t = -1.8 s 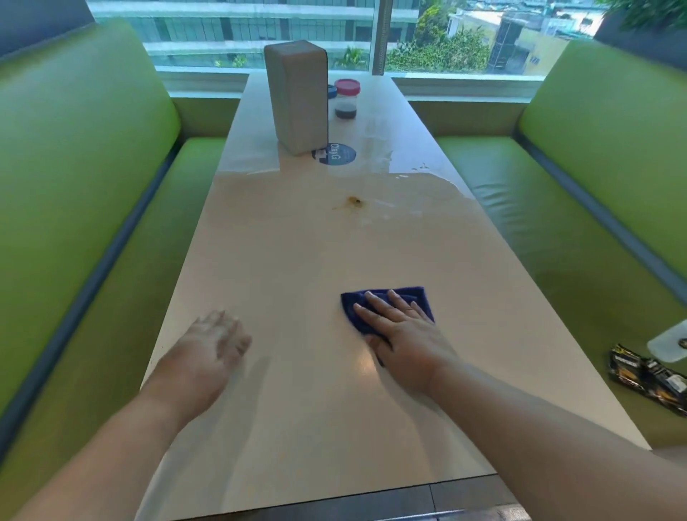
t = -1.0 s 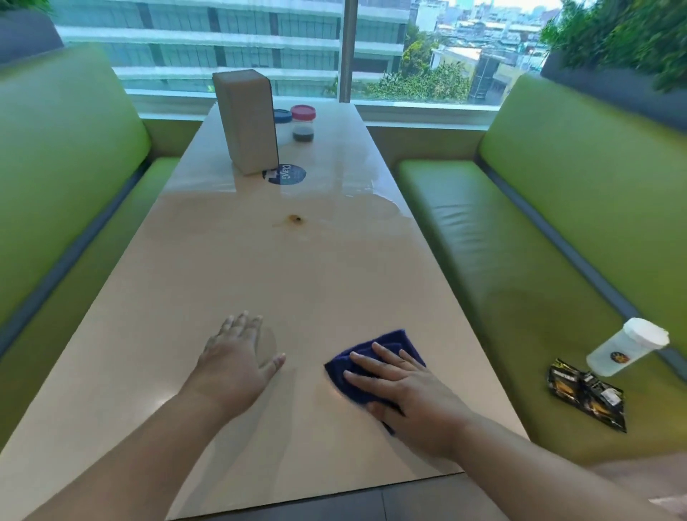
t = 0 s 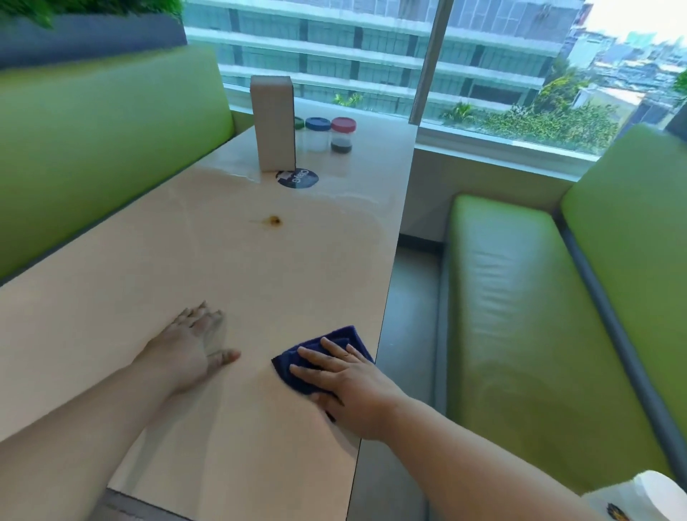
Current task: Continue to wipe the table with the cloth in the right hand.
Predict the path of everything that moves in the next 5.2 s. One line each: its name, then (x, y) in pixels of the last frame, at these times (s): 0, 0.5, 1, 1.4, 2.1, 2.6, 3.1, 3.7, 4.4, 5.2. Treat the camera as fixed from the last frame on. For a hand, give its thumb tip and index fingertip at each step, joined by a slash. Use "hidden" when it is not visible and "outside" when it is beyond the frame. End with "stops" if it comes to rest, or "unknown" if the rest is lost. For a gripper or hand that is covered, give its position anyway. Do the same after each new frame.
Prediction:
dark blue cloth: (322, 365) (348, 285) (349, 270) (364, 249) (366, 204) (339, 207) (351, 210) (352, 213) (358, 213) (371, 209)
left hand: (243, 343)/(223, 300) (254, 313)/(225, 316) (247, 312)/(229, 311) (245, 296)/(237, 297) (330, 235)/(305, 214) (333, 241)/(305, 217) (333, 240)/(305, 216) (332, 240)/(304, 217) (332, 241)/(304, 217) (315, 249)/(269, 227)
right hand: (312, 385)/(293, 360) (336, 296)/(321, 280) (344, 278)/(329, 268) (365, 248)/(351, 243) (363, 198)/(351, 201) (339, 203)/(326, 203) (346, 217)/(328, 213) (345, 220)/(327, 214) (345, 224)/(325, 217) (363, 219)/(343, 213)

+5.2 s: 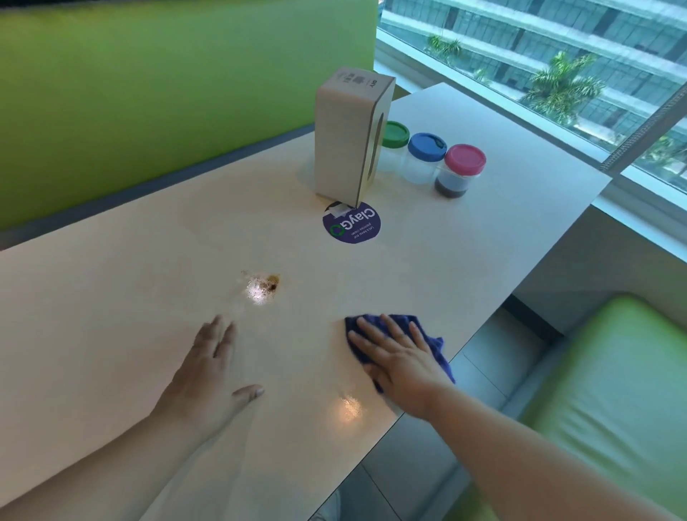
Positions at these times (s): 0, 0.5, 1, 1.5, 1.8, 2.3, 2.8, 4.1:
dark blue cloth: (395, 346) (379, 359) (363, 400) (361, 405) (393, 340) (456, 285) (372, 284) (286, 287)
left hand: (267, 376)/(231, 312) (262, 378)/(212, 322) (263, 378)/(213, 321) (264, 378)/(215, 322) (264, 383)/(213, 326) (237, 348)/(190, 288) (239, 331)/(176, 284) (208, 337)/(164, 273)
right hand: (368, 359)/(352, 327) (349, 380)/(331, 352) (342, 427)/(317, 405) (341, 435)/(313, 415) (357, 342)/(345, 316) (427, 283)/(421, 260) (343, 291)/(328, 273) (258, 293)/(244, 275)

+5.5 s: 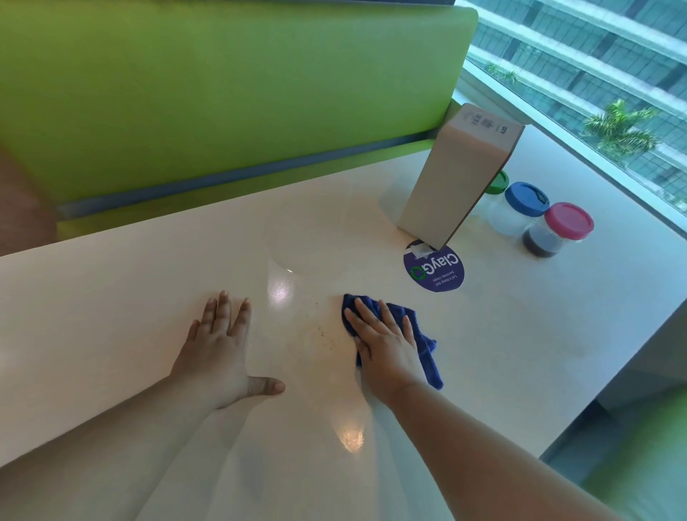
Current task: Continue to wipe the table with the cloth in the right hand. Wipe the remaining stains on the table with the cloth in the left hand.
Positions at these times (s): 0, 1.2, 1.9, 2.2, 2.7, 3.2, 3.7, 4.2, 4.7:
dark blue cloth: (390, 335) (363, 327) (318, 361) (337, 342) (311, 372) (295, 393) (277, 386) (264, 366) (256, 327)
left hand: (290, 384)/(242, 294) (291, 380)/(244, 289) (257, 378)/(222, 307) (247, 365)/(221, 309) (354, 407)/(363, 365) (324, 437)/(348, 408) (313, 417)/(303, 369) (303, 384)/(292, 325) (293, 346)/(288, 307)
right hand: (359, 330)/(347, 305) (333, 327)/(318, 301) (286, 377)/(263, 350) (298, 345)/(285, 318) (397, 355)/(384, 334) (417, 379)/(400, 350) (418, 380)/(401, 352) (412, 371)/(399, 347) (379, 310)/(371, 288)

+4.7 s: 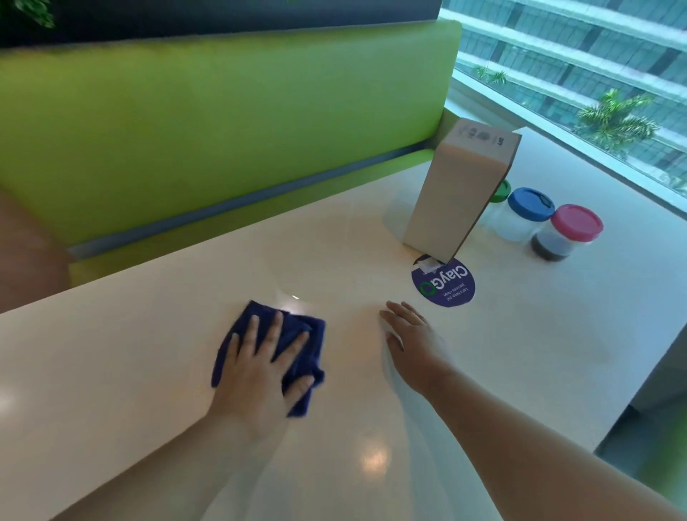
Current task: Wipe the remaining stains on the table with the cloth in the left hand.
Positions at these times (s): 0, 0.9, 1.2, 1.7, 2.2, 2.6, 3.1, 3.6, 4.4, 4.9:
dark blue cloth: (270, 354) (276, 266) (270, 260) (287, 230) (319, 228) (334, 270) (329, 285) (327, 283) (326, 273) (341, 299)
left hand: (308, 371)/(300, 331) (300, 268)/(299, 246) (301, 265)/(292, 238) (295, 222)/(286, 211) (336, 225)/(332, 212) (343, 265)/(354, 251) (365, 306)/(359, 273) (358, 305)/(358, 271) (361, 285)/(354, 256) (289, 278)/(291, 278)
right hand: (392, 328)/(381, 305) (384, 303)/(372, 286) (388, 302)/(374, 285) (388, 305)/(373, 286) (389, 301)/(375, 282) (388, 301)/(374, 283) (385, 303)/(372, 284) (394, 308)/(382, 280) (396, 299)/(393, 267) (303, 321)/(306, 278)

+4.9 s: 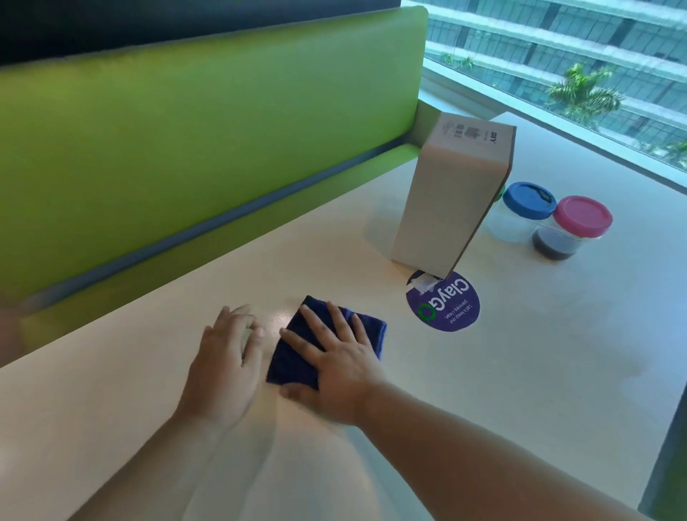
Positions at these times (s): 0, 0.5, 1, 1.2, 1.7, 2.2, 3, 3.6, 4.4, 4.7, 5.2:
dark blue cloth: (325, 344) (300, 336) (277, 286) (332, 254) (243, 324) (224, 385) (506, 471) outside outside outside outside
left hand: (258, 330)/(262, 328) (218, 338)/(171, 301) (220, 336)/(173, 298) (227, 336)/(180, 296) (217, 344)/(179, 298) (192, 318)/(178, 303) (251, 492)/(225, 433) outside/(259, 476) outside outside outside
right hand: (282, 380)/(281, 324) (285, 356)/(281, 309) (258, 307)/(254, 271) (315, 254)/(316, 229) (233, 353)/(216, 320) (211, 408)/(195, 366) (445, 432)/(448, 383) outside/(409, 505) outside outside outside/(348, 520)

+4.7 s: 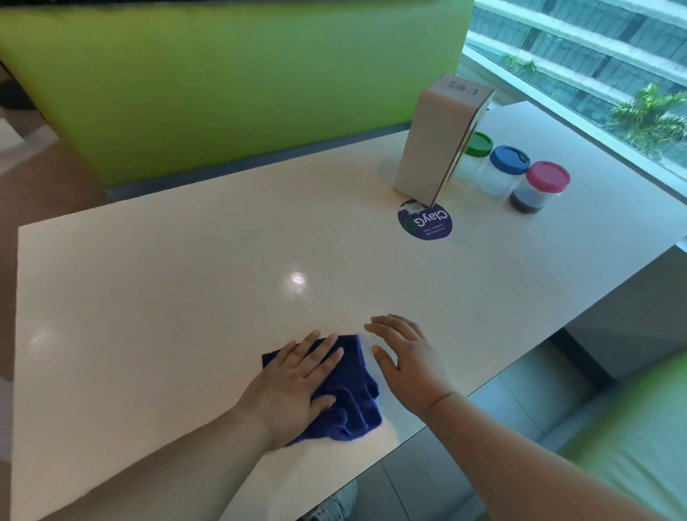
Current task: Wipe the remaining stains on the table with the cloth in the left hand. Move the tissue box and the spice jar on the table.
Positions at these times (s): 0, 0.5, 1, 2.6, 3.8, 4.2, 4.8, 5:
dark blue cloth: (327, 387) (234, 361) (84, 297) (42, 246) hidden hidden hidden hidden
spice jar with pink lid: (539, 187) (539, 187) (539, 187) (539, 187) (539, 187) (529, 191) (524, 197) (524, 197)
left hand: (336, 389)/(338, 348) (278, 381)/(293, 337) (130, 310)/(139, 276) (212, 265)/(222, 236) unknown
right hand: (374, 342)/(364, 324) (332, 328)/(325, 312) (287, 313)/(286, 302) (359, 296)/(350, 283) (535, 188)/(549, 153) (529, 193)/(538, 173) (520, 199)/(531, 182) (520, 197)/(532, 180)

